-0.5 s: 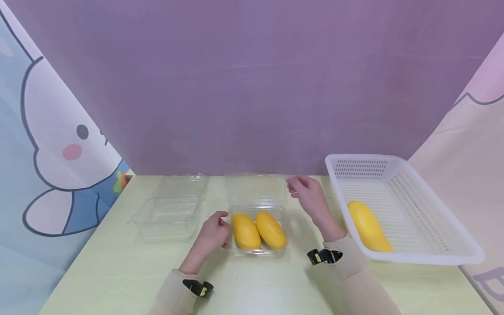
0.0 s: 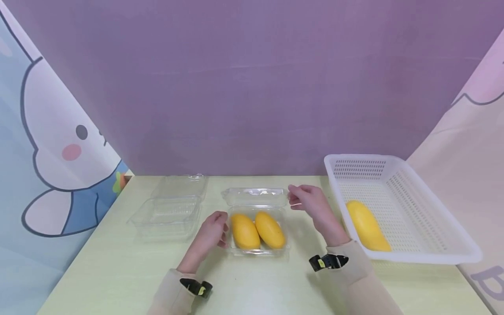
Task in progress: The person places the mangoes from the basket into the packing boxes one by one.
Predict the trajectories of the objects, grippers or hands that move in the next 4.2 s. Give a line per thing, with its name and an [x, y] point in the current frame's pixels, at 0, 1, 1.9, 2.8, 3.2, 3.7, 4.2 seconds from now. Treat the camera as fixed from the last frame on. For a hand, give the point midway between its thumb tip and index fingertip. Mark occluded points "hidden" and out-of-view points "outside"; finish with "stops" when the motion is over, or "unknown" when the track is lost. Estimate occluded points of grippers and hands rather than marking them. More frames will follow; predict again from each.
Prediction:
right hand: [287, 191] [287, 215] [285, 223] [286, 230] [287, 240] [287, 252] [286, 253]

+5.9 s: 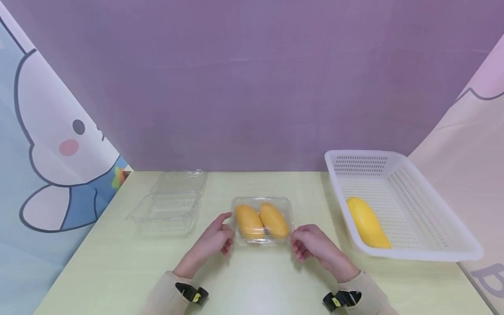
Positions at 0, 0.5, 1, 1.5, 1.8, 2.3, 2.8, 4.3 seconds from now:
clear plastic clamshell box with two small mangoes: [262, 220] [264, 219] [266, 218] [269, 216] [270, 213] [275, 209] [280, 204] [284, 196]
left hand: [231, 224] [234, 222] [236, 220] [240, 220] [237, 225] [223, 218] [197, 205] [136, 194]
right hand: [289, 242] [292, 238] [281, 214] [260, 220] [262, 218] [267, 214] [272, 206] [277, 199]

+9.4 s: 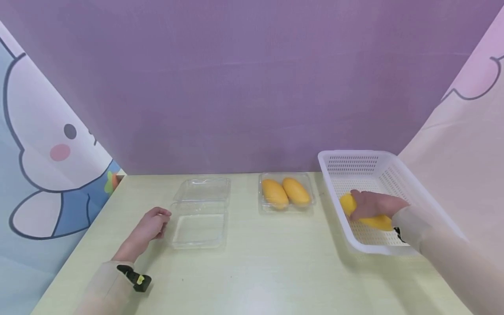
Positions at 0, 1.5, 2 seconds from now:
large long yellow mango: [365, 214] [366, 196] hidden
right hand: [351, 206] [344, 190] unknown

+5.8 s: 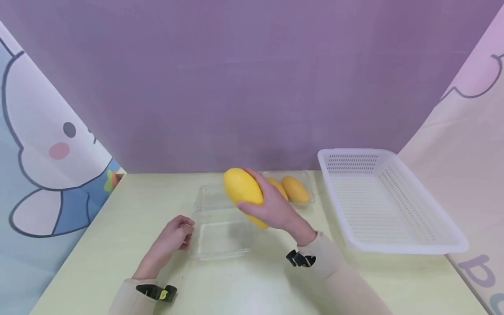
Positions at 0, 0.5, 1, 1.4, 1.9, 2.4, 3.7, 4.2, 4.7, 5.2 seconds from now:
large long yellow mango: [247, 196] [232, 207] [223, 218] [219, 225] [219, 235] stops
right hand: [239, 186] [225, 198] [215, 212] [210, 219] [209, 231] [205, 232] [236, 201] [246, 203] [246, 211] [244, 209]

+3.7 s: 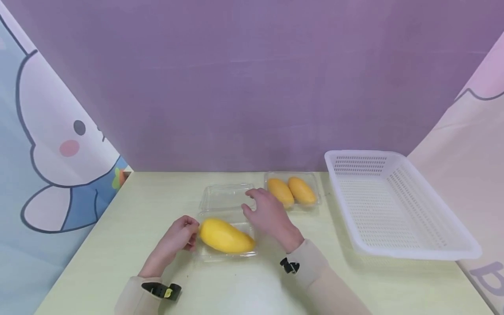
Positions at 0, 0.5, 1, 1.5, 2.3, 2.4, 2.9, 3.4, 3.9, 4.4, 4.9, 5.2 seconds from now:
right hand: [242, 201] [251, 203] [251, 211] [249, 209] [250, 200] [250, 200] [249, 190] [251, 181] [252, 174] [254, 173] [254, 186] [256, 193]

